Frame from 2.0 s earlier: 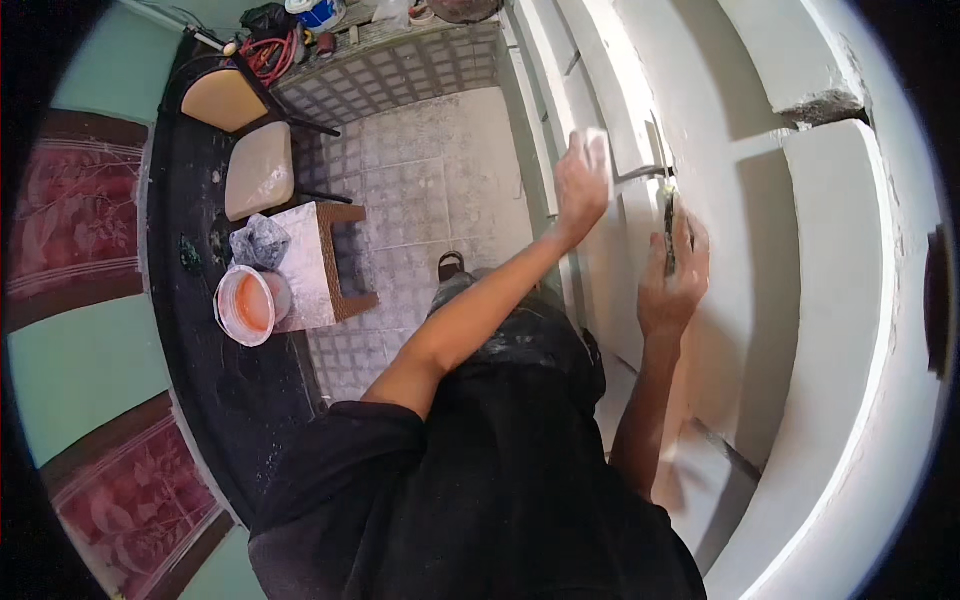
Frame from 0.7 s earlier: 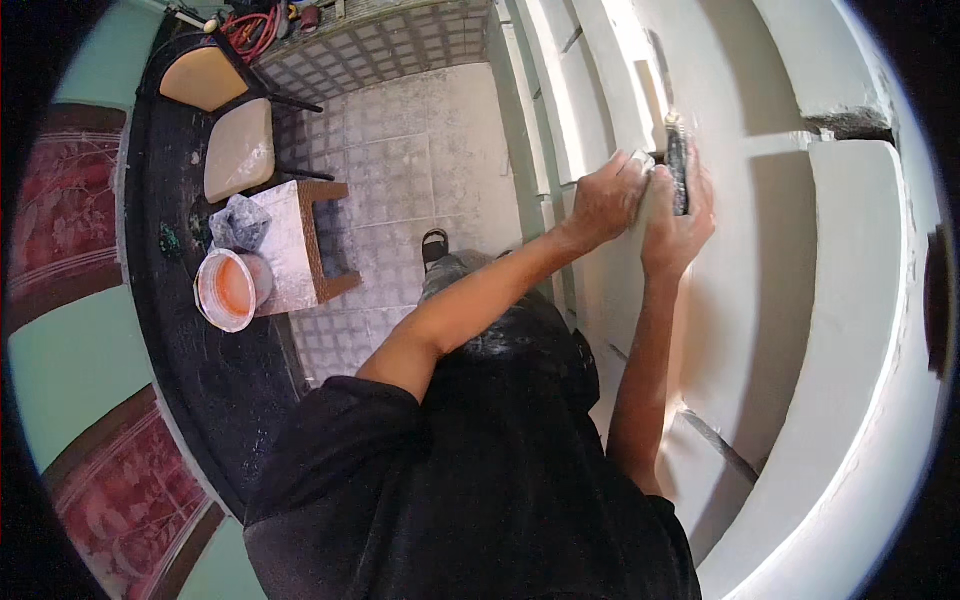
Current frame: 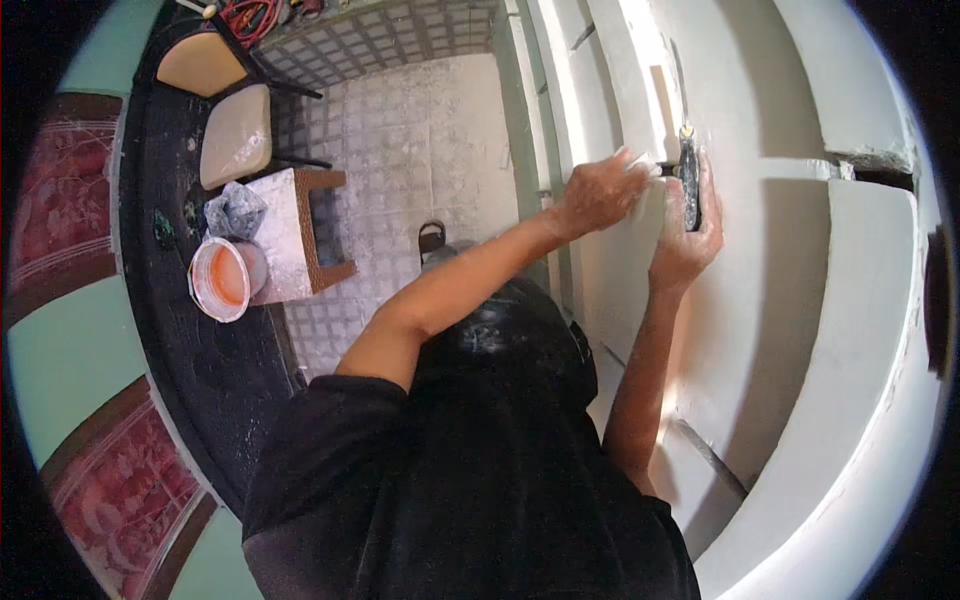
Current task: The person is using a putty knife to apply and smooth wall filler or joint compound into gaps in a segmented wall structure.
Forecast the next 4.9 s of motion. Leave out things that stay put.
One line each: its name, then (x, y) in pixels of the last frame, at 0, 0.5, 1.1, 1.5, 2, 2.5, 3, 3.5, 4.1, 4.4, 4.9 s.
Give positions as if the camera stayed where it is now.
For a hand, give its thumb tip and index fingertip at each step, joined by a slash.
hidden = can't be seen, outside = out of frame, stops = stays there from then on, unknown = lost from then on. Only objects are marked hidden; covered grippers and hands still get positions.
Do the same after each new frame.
putty knife with dark handle: (687, 138) (694, 144) (685, 135) (679, 148) (685, 161) (689, 178) (610, 25) outside outside outside outside
small white folded sandpaper: (642, 165) (645, 153) (628, 150) (612, 95) (617, 55) (518, 111) (527, 13) outside outside outside outside
left hand: (637, 185)/(642, 171) (640, 173)/(648, 159) (621, 174)/(630, 155) (618, 109)/(617, 93) (614, 55)/(613, 44) (517, 85)/(528, 105) (525, 19)/(521, 7) outside (602, 3)/outside outside outside
right hand: (669, 183)/(693, 158) (676, 187)/(699, 161) (671, 182)/(693, 160) (667, 184)/(689, 162) (675, 197)/(697, 174) (685, 214)/(705, 191) (605, 50)/(625, 30) (591, 4)/outside (590, 0)/outside outside outside

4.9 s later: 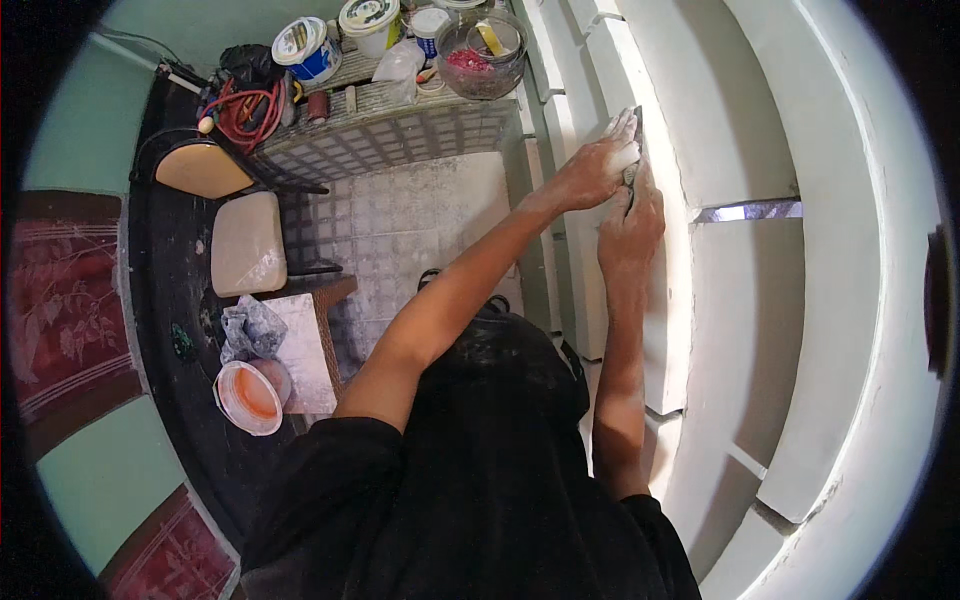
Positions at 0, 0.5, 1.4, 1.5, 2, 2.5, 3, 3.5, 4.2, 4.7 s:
putty knife with dark handle: (633, 168) (619, 178) (607, 138) (615, 152) (626, 202) (616, 180) (598, 130) (721, 261) (704, 271) (703, 267)
small white folded sandpaper: (624, 156) (607, 172) (595, 120) (554, 105) (605, 170) (610, 159) (567, 91) (639, 161) (651, 206) (617, 101)
left hand: (633, 179)/(636, 133) (618, 184)/(617, 134) (594, 133)/(599, 102) (563, 133)/(566, 112) (617, 175)/(601, 148) (623, 174)/(620, 159) (580, 119)/(580, 115) (636, 180)/(629, 167) (630, 203)/(629, 198) (619, 114)/(606, 116)
right hand: (622, 191)/(638, 165) (614, 203)/(627, 173) (604, 163)/(616, 137) (613, 186)/(624, 161) (616, 229)/(630, 197) (609, 203)/(622, 178) (598, 155)/(611, 131) (702, 294)/(727, 272) (692, 304)/(716, 281) (690, 304)/(711, 281)

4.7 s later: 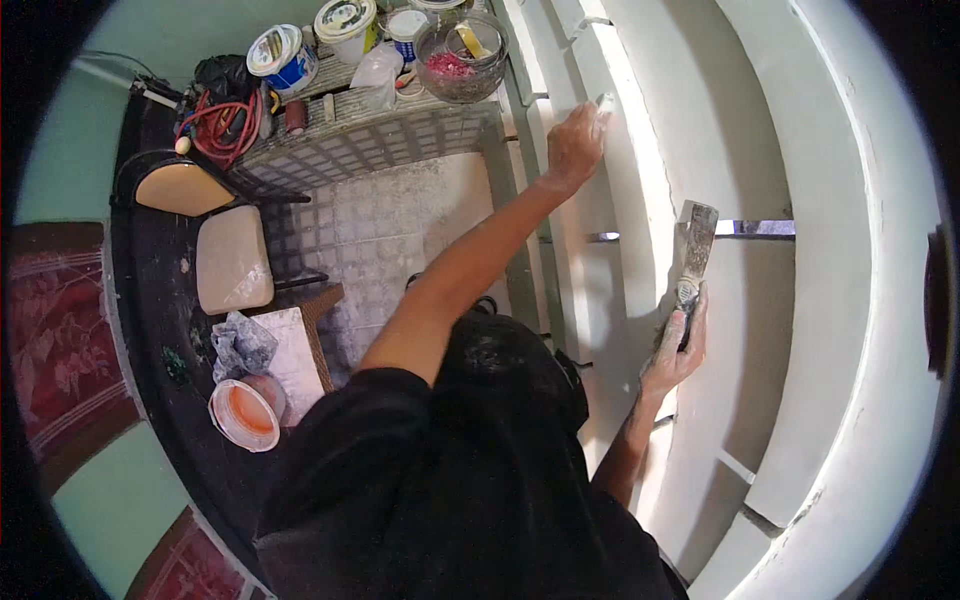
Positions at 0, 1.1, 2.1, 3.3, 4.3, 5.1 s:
putty knife with dark handle: (691, 277) (685, 277) (691, 281) (691, 279) (661, 257) (584, 115)
small white folded sandpaper: (605, 108) (596, 96) (616, 116) (585, 37) (479, 192) (581, 93)
left hand: (607, 121)/(594, 123) (593, 118)/(587, 110) (602, 129)/(605, 126) (584, 57)/(584, 45) (483, 175)/(489, 191) (597, 99)/(575, 72)
right hand: (679, 315)/(699, 290) (674, 313)/(693, 285) (679, 312)/(698, 289) (680, 313)/(698, 290) (641, 286)/(664, 264) (576, 131)/(595, 102)

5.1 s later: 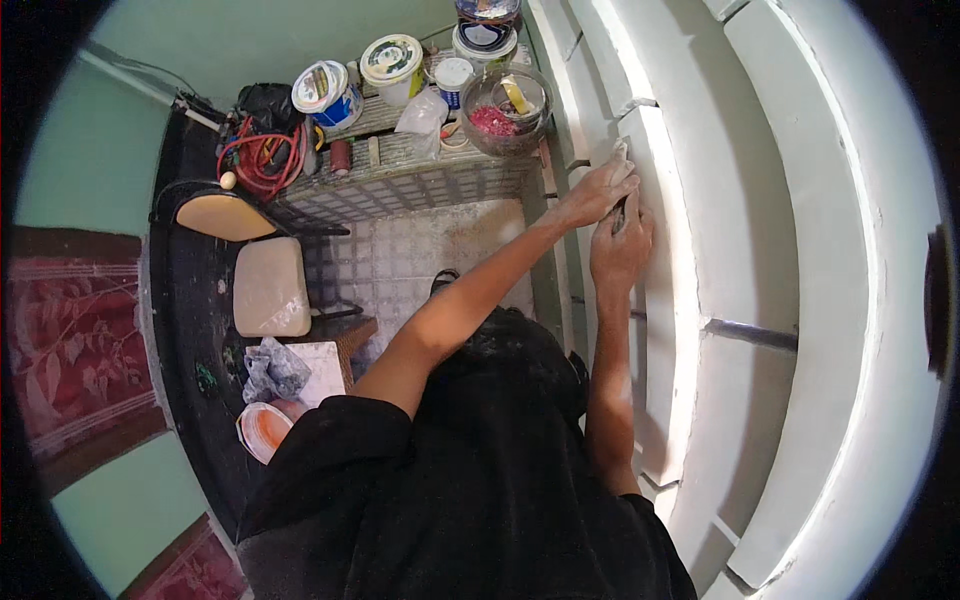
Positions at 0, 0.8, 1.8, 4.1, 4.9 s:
putty knife with dark handle: (621, 195) (618, 185) (618, 175) (631, 191) (696, 231)
small white folded sandpaper: (619, 169) (622, 166) (618, 156) (637, 156) (618, 129)
left hand: (635, 180)/(614, 145) (635, 175)/(615, 137) (630, 165)/(614, 137) (648, 189)/(639, 146) (615, 133)/(605, 127)
right hand: (612, 214)/(633, 184) (604, 209)/(624, 182) (605, 199)/(623, 171) (616, 212)/(629, 194) (675, 254)/(699, 241)

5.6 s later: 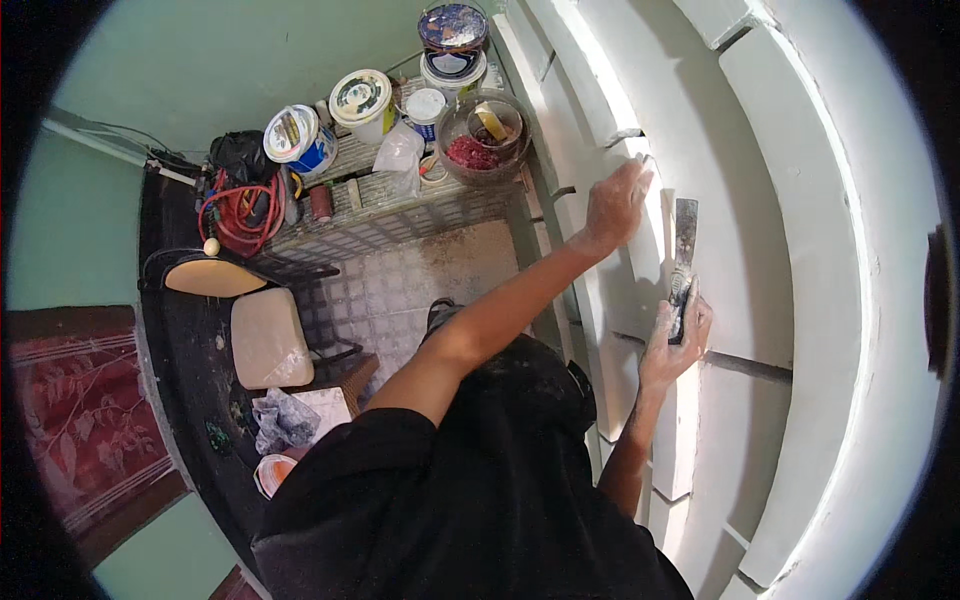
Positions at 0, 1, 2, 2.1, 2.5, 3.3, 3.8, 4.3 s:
small white folded sandpaper: (646, 168) (613, 143) (580, 98) (591, 94) (582, 96) (620, 158) (618, 167) (635, 195)
left hand: (642, 176)/(637, 171) (615, 150)/(606, 142) (584, 110)/(577, 105) (586, 109)/(579, 103) (579, 112)/(576, 105) (613, 183)/(619, 172) (624, 186)/(625, 176) (622, 213)/(630, 197)

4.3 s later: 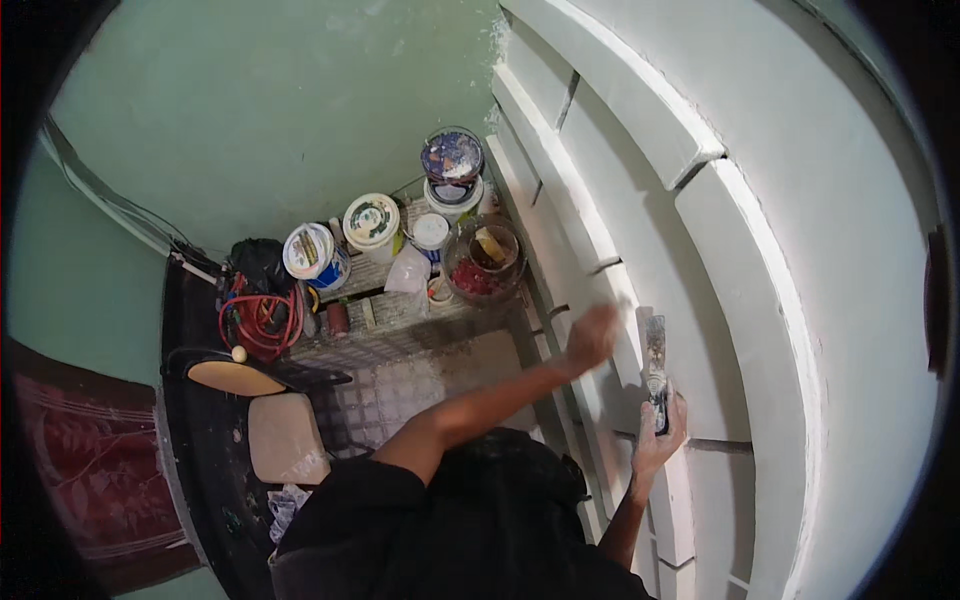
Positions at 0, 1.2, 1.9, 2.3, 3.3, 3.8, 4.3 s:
putty knife with dark handle: (657, 376) (654, 374) (568, 287) (521, 256) (502, 232) (500, 236) (526, 41)
small white folded sandpaper: (621, 307) (595, 155) (559, 32) outside (522, 5) (523, 7) (484, 44)
left hand: (611, 325)/(616, 310) (593, 161)/(582, 159) (561, 43)/(557, 41) (522, 3)/(519, 5) (519, 16)/(518, 5) (519, 7)/(515, 9) (479, 39)/(485, 51)
right hand: (647, 403)/(668, 383) (646, 402)/(664, 381) (574, 313)/(585, 288) (521, 285)/(532, 265) (509, 257)/(519, 240) (509, 259)/(514, 236) (528, 60)/(538, 47)

